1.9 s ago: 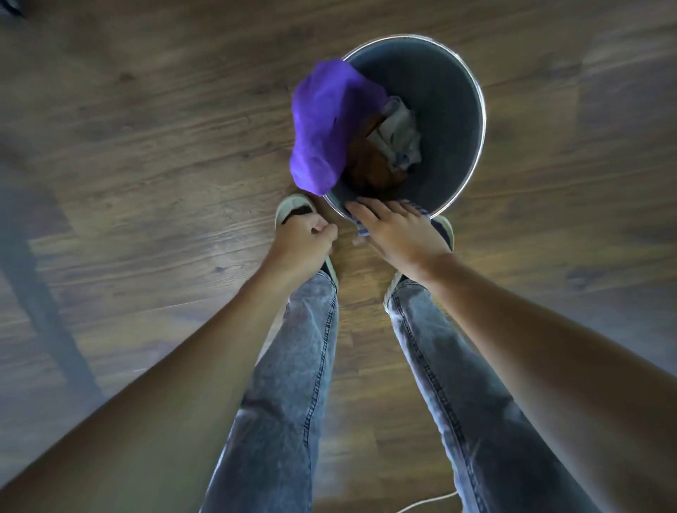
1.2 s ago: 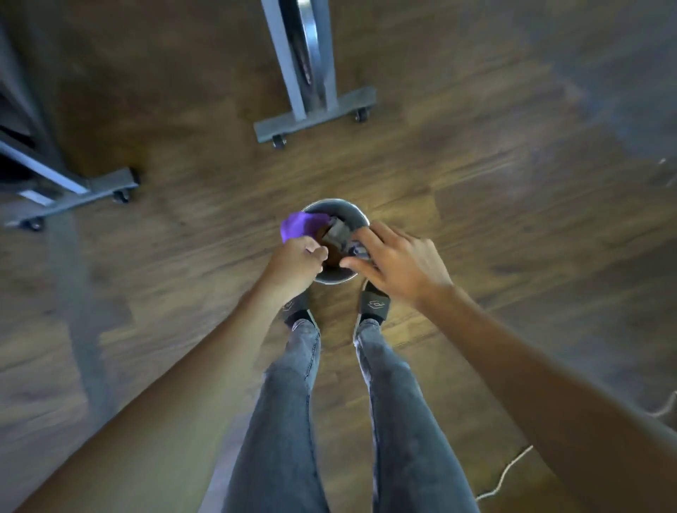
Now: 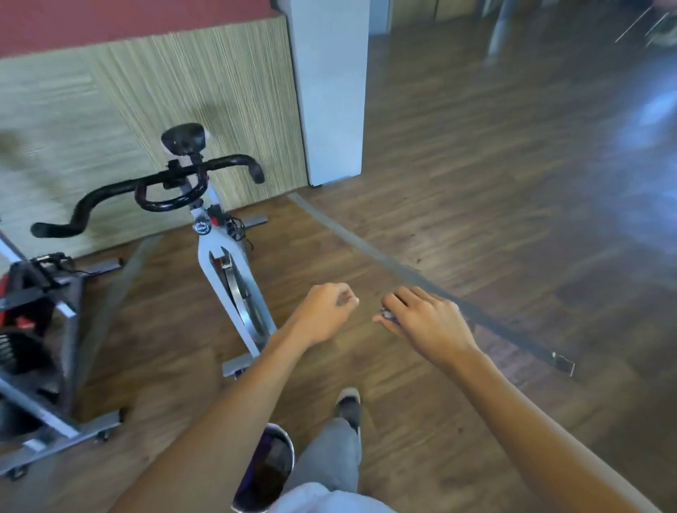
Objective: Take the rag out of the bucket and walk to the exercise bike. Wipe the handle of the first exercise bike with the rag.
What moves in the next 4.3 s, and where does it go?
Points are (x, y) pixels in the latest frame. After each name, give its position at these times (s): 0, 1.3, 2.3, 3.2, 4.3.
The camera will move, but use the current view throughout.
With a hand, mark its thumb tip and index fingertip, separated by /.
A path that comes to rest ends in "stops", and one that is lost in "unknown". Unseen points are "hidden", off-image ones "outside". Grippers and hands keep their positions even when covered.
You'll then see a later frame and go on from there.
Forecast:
blue and white checked rag: (388, 315) (308, 109) (280, 119) (253, 166) (246, 172)
left hand: (356, 299)/(354, 308) (290, 123)/(292, 130) (282, 124)/(275, 127) (258, 173)/(247, 171) (262, 165)/(256, 171)
right hand: (378, 312)/(398, 309) (303, 111)/(305, 111) (274, 115)/(262, 109) (258, 166)/(233, 169) (251, 163)/(238, 181)

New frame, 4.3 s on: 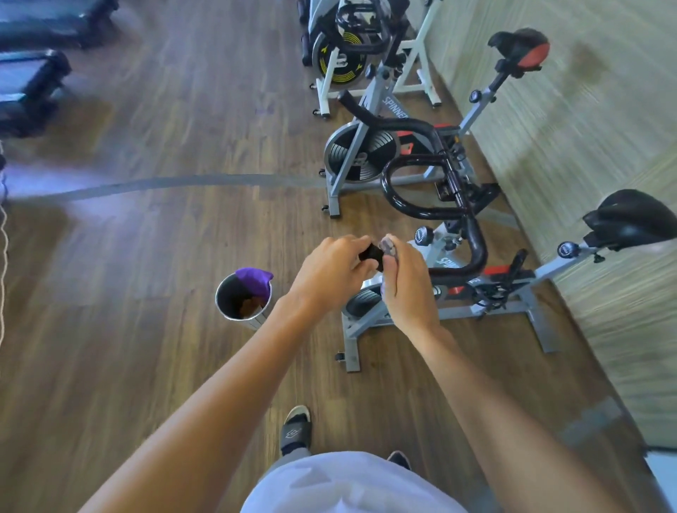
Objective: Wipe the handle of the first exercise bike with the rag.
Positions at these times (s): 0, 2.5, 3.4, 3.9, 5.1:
blue and white checked rag: (388, 249) (386, 275) (417, 275) (429, 273) (445, 251)
left hand: (372, 261)/(370, 256) (353, 232)/(387, 230) (389, 262)/(393, 240) (409, 272)/(411, 247) (427, 268)/(406, 279)
right hand: (390, 250)/(384, 242) (386, 266)/(395, 275) (414, 290)/(426, 256) (429, 290)/(438, 256) (452, 252)/(464, 243)

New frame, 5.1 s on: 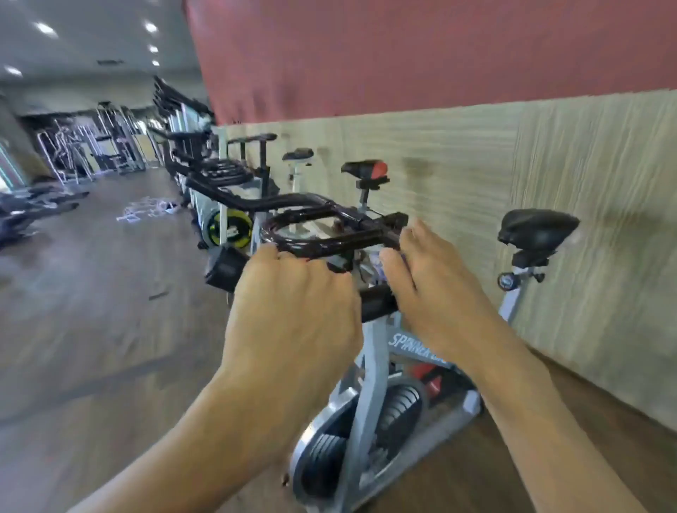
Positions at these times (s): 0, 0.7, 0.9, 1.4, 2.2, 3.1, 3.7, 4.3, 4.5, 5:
blue and white checked rag: (377, 267) (389, 239) (373, 235) (368, 239) (374, 240) (271, 273) (263, 253) (289, 216) (268, 223) (354, 207)
left hand: (354, 269)/(330, 310) (410, 278)/(333, 316) (391, 268)/(365, 323) (365, 271)/(349, 299) (363, 258)/(314, 269) (373, 256)/(331, 287) (350, 211)/(318, 253) (340, 231)/(306, 249) stops
right hand: (384, 248)/(398, 252) (391, 240)/(409, 217) (374, 232)/(383, 208) (372, 228)/(358, 209) (385, 238)/(342, 222) (259, 256)/(242, 274) (256, 236)/(258, 258) (296, 215)/(270, 215) (278, 222)/(253, 225) (361, 199)/(327, 223)

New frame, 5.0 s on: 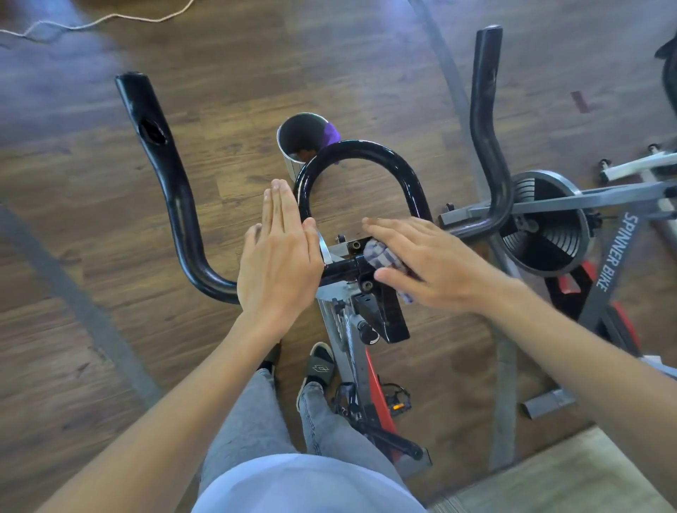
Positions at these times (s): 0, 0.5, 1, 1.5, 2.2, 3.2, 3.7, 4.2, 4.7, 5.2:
blue and white checked rag: (384, 259) (393, 266) (401, 272) hidden hidden hidden hidden hidden hidden (225, 270)
left hand: (305, 219)/(279, 182) (303, 219)/(281, 184) (301, 216)/(279, 180) (227, 249)/(204, 209) (217, 253)/(202, 189) (191, 236)/(193, 185) (180, 235)/(181, 182) (190, 227)/(179, 172) (192, 228)/(178, 173) (137, 263)/(144, 218)
right hand: (377, 264)/(368, 222) (347, 246)/(346, 242) (358, 226)/(369, 243) (279, 244)/(297, 204) (268, 247)/(284, 198) (204, 266)/(231, 259) (183, 264)/(213, 236) (261, 264)/(263, 248) (262, 255)/(260, 237) (194, 239)/(212, 265)

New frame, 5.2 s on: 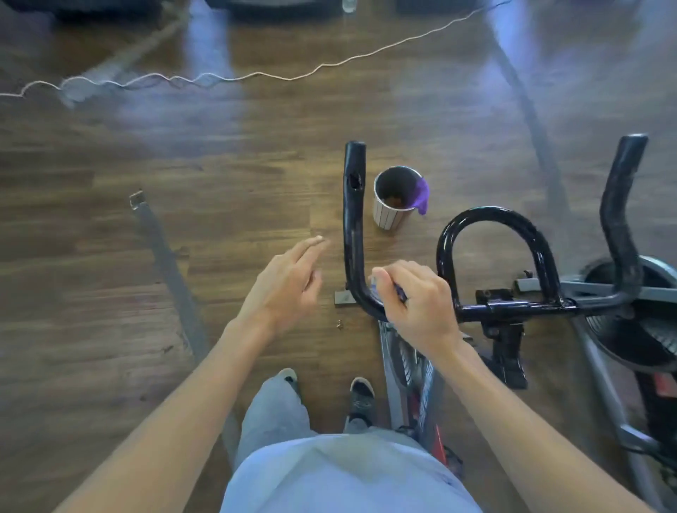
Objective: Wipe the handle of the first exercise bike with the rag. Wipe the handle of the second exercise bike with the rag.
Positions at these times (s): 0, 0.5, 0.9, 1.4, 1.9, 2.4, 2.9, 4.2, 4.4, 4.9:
blue and white checked rag: (398, 292) (250, 183) (265, 97) outside outside (564, 3) (665, 44) (645, 148) (637, 140) (655, 171)
left hand: (317, 272)/(329, 240) (209, 176)/(215, 185) (229, 74)/(232, 87) outside outside outside/(584, 1) outside (666, 150)/(661, 176) (662, 144)/(651, 163) outside/(675, 206)
right hand: (385, 264)/(382, 286) (244, 171)/(247, 187) (265, 74)/(264, 105) outside/(366, 3) outside outside/(559, 13) outside/(661, 54) (654, 148)/(652, 153) (645, 143)/(648, 149) (667, 161)/(644, 182)

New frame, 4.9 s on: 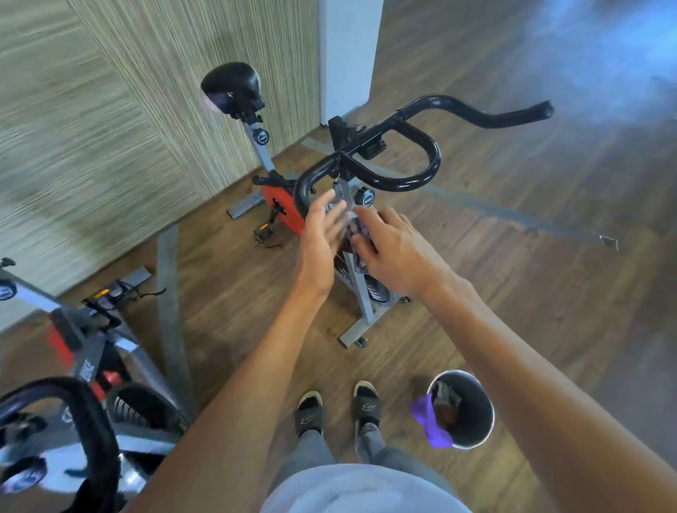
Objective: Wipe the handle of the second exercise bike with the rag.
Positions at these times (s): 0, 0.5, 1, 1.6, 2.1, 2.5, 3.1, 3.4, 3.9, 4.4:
blue and white checked rag: (357, 224) hidden hidden hidden hidden hidden hidden (342, 248) hidden hidden
left hand: (321, 205)/(332, 192) (329, 223)/(333, 207) (327, 220)/(332, 201) (320, 222)/(328, 198) (318, 223)/(328, 199) (309, 222)/(323, 199) (297, 218)/(314, 186) (312, 221)/(318, 192) (296, 220)/(311, 188) (291, 213)/(309, 185)
right hand: (353, 236)/(357, 216) (346, 239)/(358, 222) (338, 247)/(354, 234) (351, 255)/(344, 221) (338, 239)/(352, 223) (339, 239)/(358, 220) (322, 232)/(338, 206) (353, 240)/(366, 218) (349, 241)/(366, 222) (335, 238)/(345, 210)

